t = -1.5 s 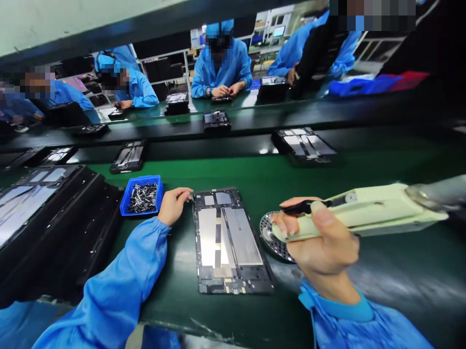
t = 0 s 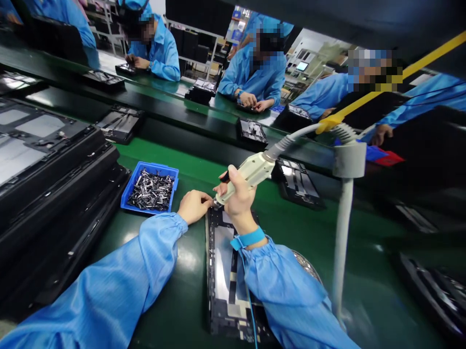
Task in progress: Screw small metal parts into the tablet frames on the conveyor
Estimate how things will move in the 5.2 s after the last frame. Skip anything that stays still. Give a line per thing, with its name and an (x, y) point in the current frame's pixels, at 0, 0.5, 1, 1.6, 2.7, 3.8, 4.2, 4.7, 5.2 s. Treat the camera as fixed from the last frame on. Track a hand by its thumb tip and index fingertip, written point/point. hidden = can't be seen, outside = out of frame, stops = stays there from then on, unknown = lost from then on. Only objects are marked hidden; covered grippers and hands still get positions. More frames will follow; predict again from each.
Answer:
cream electric screwdriver: (248, 175) (273, 178) (424, 261) (399, 248) (340, 241) stops
round perforated metal screw tray: (304, 270) (304, 270) (304, 270) (310, 275) (281, 278) (253, 278) (259, 277) (264, 273) (265, 269)
black tablet frame with silver battery: (232, 271) (232, 271) (243, 239) (175, 129) stops
left hand: (211, 203)/(213, 204) (206, 197)/(208, 200) (221, 268)/(242, 259) (285, 267)/(291, 229) (275, 275)/(274, 244) (264, 235)/(258, 217) (269, 245)/(264, 227) stops
right hand: (228, 166)/(223, 178) (263, 164)/(246, 177) (407, 240)/(386, 249) (396, 244)/(426, 260) (254, 300)/(268, 234) (239, 270)/(237, 257) (251, 262)/(237, 259) (249, 283)/(235, 266) (229, 306)/(235, 264)

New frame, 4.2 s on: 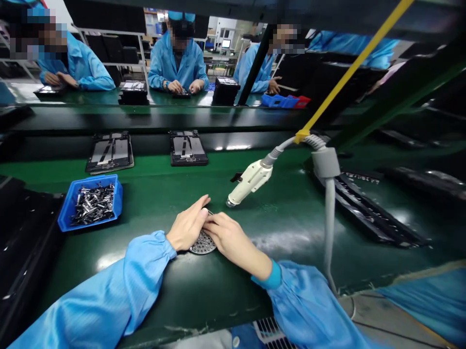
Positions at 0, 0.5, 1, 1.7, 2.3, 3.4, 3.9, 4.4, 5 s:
cream electric screwdriver: (249, 182) (249, 182) (249, 182) (249, 182) (249, 182) (249, 182) (249, 182) (249, 182) (327, 187)
round perforated metal screw tray: (203, 237) (205, 232) (205, 229) (201, 238) (208, 239) (227, 230) (235, 232) (251, 211) (260, 218)
black tablet frame with silver battery: (189, 147) (189, 147) (189, 147) (189, 147) (189, 147) (189, 147) (143, 144) (142, 135) (178, 231)
left hand: (205, 209)/(208, 197) (205, 209)/(208, 198) (204, 208)/(208, 199) (210, 223)/(210, 207) (209, 217)/(211, 205) (224, 184)/(227, 188) (137, 142)/(125, 155) (129, 139)/(123, 146) (164, 226)/(149, 221)
right hand: (204, 229)/(195, 232) (204, 246)/(192, 238) (192, 272)/(193, 237) (192, 262)/(196, 211) (201, 262)/(202, 213) (221, 256)/(234, 210) (230, 236)/(246, 213) (229, 216)/(247, 186) (303, 173)/(295, 191)

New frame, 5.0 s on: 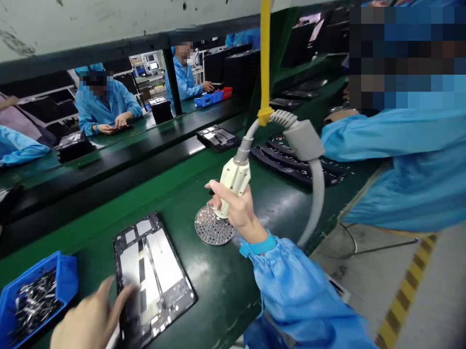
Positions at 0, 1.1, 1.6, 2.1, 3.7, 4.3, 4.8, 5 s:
cream electric screwdriver: (234, 184) (228, 186) (230, 185) (253, 171) (271, 216) (231, 197) stops
black tablet frame with silver battery: (153, 276) (163, 276) stops
small metal bracket: hidden hidden hidden (57, 281) (151, 249) (111, 243) (113, 251) (114, 243)
right hand: (209, 183)/(217, 197) (200, 188)/(206, 192) (196, 190)/(203, 193) (199, 193)/(200, 198) (183, 233)/(186, 232) (191, 195)/(198, 197) stops

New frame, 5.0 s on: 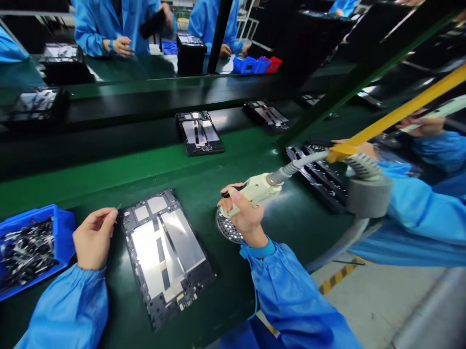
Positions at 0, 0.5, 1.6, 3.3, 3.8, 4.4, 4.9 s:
cream electric screwdriver: (251, 193) (176, 183) (111, 193) (269, 201) (261, 200) (267, 207) (240, 305)
black tablet frame with silver battery: (199, 133) (199, 133) (199, 133) (159, 140) (160, 187) (172, 239) (172, 239)
small metal bracket: (119, 207) (134, 208) (135, 213) hidden hidden hidden hidden
left hand: (121, 211)/(117, 209) (129, 211)/(132, 213) (135, 213)/(136, 215) (153, 150)/(144, 152) (142, 201)/(128, 194) (91, 253)/(87, 256) (71, 236)/(65, 233)
right hand: (232, 188)/(232, 191) (137, 191)/(150, 192) (76, 203)/(102, 200) (247, 198)/(240, 200) (236, 199)/(233, 197) (244, 204)/(238, 203) (209, 317)/(191, 289)

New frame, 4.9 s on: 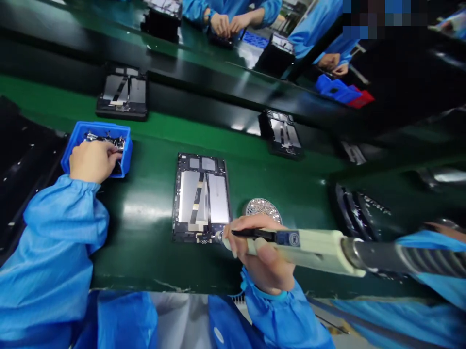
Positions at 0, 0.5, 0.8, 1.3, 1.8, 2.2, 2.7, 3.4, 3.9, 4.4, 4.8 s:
cream electric screwdriver: (299, 248) (259, 238) (258, 242) (345, 208) (329, 202) (325, 201) (333, 176) (205, 116) (203, 118) (461, 112) outside
black tablet frame with silver battery: (202, 198) (202, 198) (202, 198) (202, 198) (202, 198) (202, 198) (202, 198) (202, 198) (202, 198) (199, 198) (167, 112)
small metal bracket: (119, 155) (156, 156) (211, 204) (208, 191) (187, 158) (181, 154) (182, 156) (184, 156) (183, 158) hidden hidden
left hand: (119, 157)/(114, 153) (156, 160)/(155, 161) (211, 208)/(208, 211) (212, 196)/(208, 191) (192, 161)/(184, 156) (182, 153)/(175, 153) (178, 151)/(179, 154) (180, 155)/(183, 158) (178, 155)/(182, 159) (204, 236)/(215, 209) (176, 139)/(182, 126)
right hand: (262, 247)/(238, 228) (230, 236)/(217, 228) (224, 240)/(210, 231) (328, 191)/(304, 192) (308, 184)/(296, 189) (302, 185)/(293, 190) (302, 164)/(284, 167) (183, 109)/(185, 121) (177, 111)/(183, 125) (411, 92)/(344, 97) (435, 205)/(377, 186)

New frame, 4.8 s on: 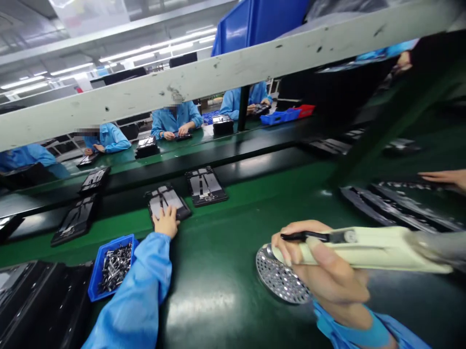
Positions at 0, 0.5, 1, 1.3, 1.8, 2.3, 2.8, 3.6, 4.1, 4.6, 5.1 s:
cream electric screwdriver: (353, 248) (317, 250) (308, 246) (305, 246) (291, 278) (235, 292) (252, 298) (320, 262) (315, 260) (280, 247) (200, 199)
black tablet frame with silver battery: (167, 204) (144, 200) stops
black tablet frame with silver battery: (206, 185) (205, 186) (204, 199) (217, 253) (217, 266) stops
small metal bracket: hidden hidden hidden hidden hidden (133, 255) (126, 249) (189, 246) (188, 240) (192, 225) (194, 226)
left hand: (177, 223)/(180, 210) (196, 191)/(190, 193) (188, 204)/(183, 196) (202, 271)/(188, 251) (135, 265)/(132, 263) (131, 258)/(128, 256) (127, 253)/(126, 246) (188, 244)/(184, 245) (187, 240)/(183, 238) (189, 226)/(188, 227) (191, 227)/(191, 228)
right hand: (315, 244)/(289, 235) (283, 238)/(284, 240) (276, 239)/(279, 239) (272, 241)/(276, 243) (267, 275)/(256, 270) (217, 293)/(214, 291) (233, 302)/(220, 286) (285, 252)/(282, 254) (281, 251)/(281, 255) (264, 235)/(253, 236) (182, 200)/(186, 208)

